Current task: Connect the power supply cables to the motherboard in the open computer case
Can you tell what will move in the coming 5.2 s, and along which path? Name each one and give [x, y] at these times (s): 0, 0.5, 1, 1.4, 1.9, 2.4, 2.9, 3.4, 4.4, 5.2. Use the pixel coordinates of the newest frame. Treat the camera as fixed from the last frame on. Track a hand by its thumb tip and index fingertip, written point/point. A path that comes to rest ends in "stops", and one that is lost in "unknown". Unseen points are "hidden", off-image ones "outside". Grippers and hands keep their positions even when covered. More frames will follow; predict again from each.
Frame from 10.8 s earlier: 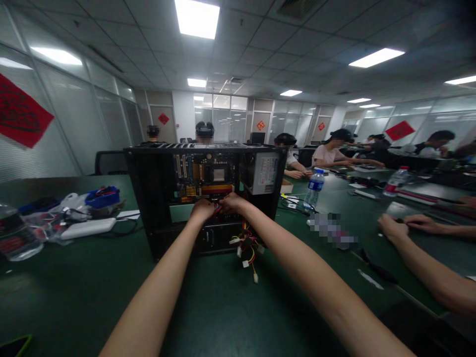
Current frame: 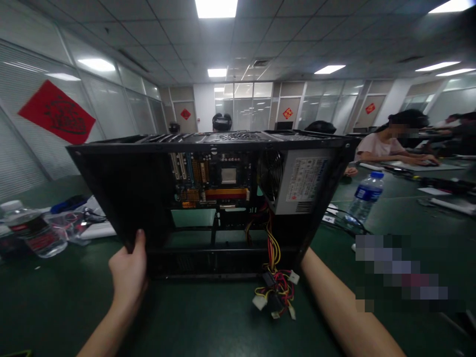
open black computer case: [217, 209] [216, 212] [210, 214] [207, 221] [199, 223] stops
power cable bundle with white Molex connectors: [277, 291] [277, 291] [277, 291] [275, 293] [244, 289] [243, 241] [270, 295] [272, 294] [235, 269] [219, 258]
left hand: [144, 233]/[146, 245] [149, 241]/[147, 256] [148, 248]/[146, 249] [151, 258]/[127, 243] [233, 305]/[230, 272] [240, 252]/[240, 216] [217, 233]/[232, 233] [270, 298]/[265, 292] [245, 275]/[250, 255] [220, 260]/[224, 241]

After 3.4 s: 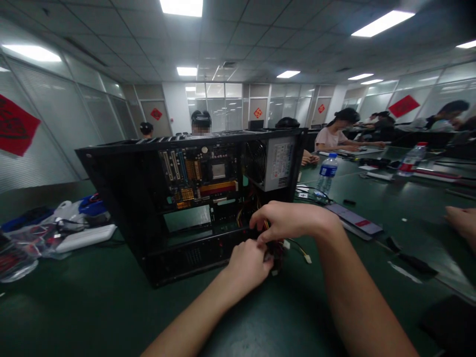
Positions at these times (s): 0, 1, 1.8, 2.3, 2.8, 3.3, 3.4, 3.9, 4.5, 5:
power cable bundle with white Molex connectors: [274, 252] [248, 227] [234, 220] [225, 212] [224, 210] [218, 206] [217, 206] [221, 211] [225, 215] [224, 216]
left hand: [272, 258]/[266, 257] [256, 230]/[255, 220] [235, 221]/[233, 210] [229, 211]/[225, 202] [229, 206]/[223, 196] [219, 200]/[215, 193] [217, 200]/[214, 191] [221, 208]/[220, 197] [221, 221]/[225, 198] [223, 222]/[227, 209]
right hand: [262, 244]/[254, 234] [243, 214]/[246, 217] [241, 212]/[240, 210] [230, 204]/[226, 204] [239, 203]/[228, 203] [232, 201]/[227, 204] [230, 201]/[225, 203] [227, 203]/[229, 210] [226, 208]/[219, 197] [222, 214]/[226, 211]

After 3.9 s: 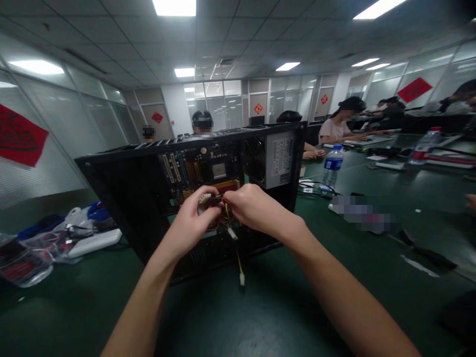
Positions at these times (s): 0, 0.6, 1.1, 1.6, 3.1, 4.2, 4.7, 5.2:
power cable bundle with white Molex connectors: [222, 211] [226, 215] [225, 216] [228, 212] [220, 216] [235, 218] [230, 220] [220, 225]
left hand: [222, 209]/[221, 197] [222, 222]/[226, 198] [225, 222]/[228, 209] [219, 206]/[228, 199] [218, 216]/[220, 211] [220, 219]/[228, 215] [212, 223]/[219, 220] [211, 221]/[216, 223]
right hand: [228, 203]/[231, 210] [227, 209]/[220, 197] [224, 214]/[228, 211] [224, 205]/[231, 206] [222, 216]/[223, 210] [232, 221]/[229, 222] unknown

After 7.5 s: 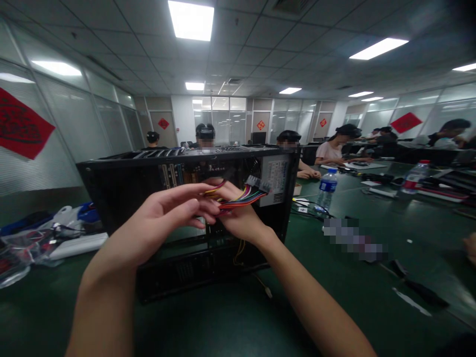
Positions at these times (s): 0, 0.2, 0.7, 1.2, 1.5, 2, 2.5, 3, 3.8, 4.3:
black motherboard power connector with multicolored wires: [257, 185] [248, 197] [241, 193] [238, 180] [241, 186] [235, 184] [234, 188] [235, 184] [226, 185] [227, 186]
left hand: [206, 205]/[216, 192] [227, 215]/[225, 201] [223, 202]/[219, 205] [218, 203]/[208, 212] [219, 209]/[213, 214] [223, 207]/[217, 204] [234, 209]/[232, 210] [238, 205]/[233, 201] [223, 196]/[226, 198] [230, 206]/[233, 196]
right hand: [212, 205]/[202, 203] [208, 219]/[201, 222] [214, 224]/[206, 225] [232, 216]/[220, 204] [232, 207]/[224, 208] [226, 197]/[225, 203] [230, 200]/[231, 208] [230, 196]/[235, 207] [228, 196]/[229, 194] [230, 196]/[231, 192]

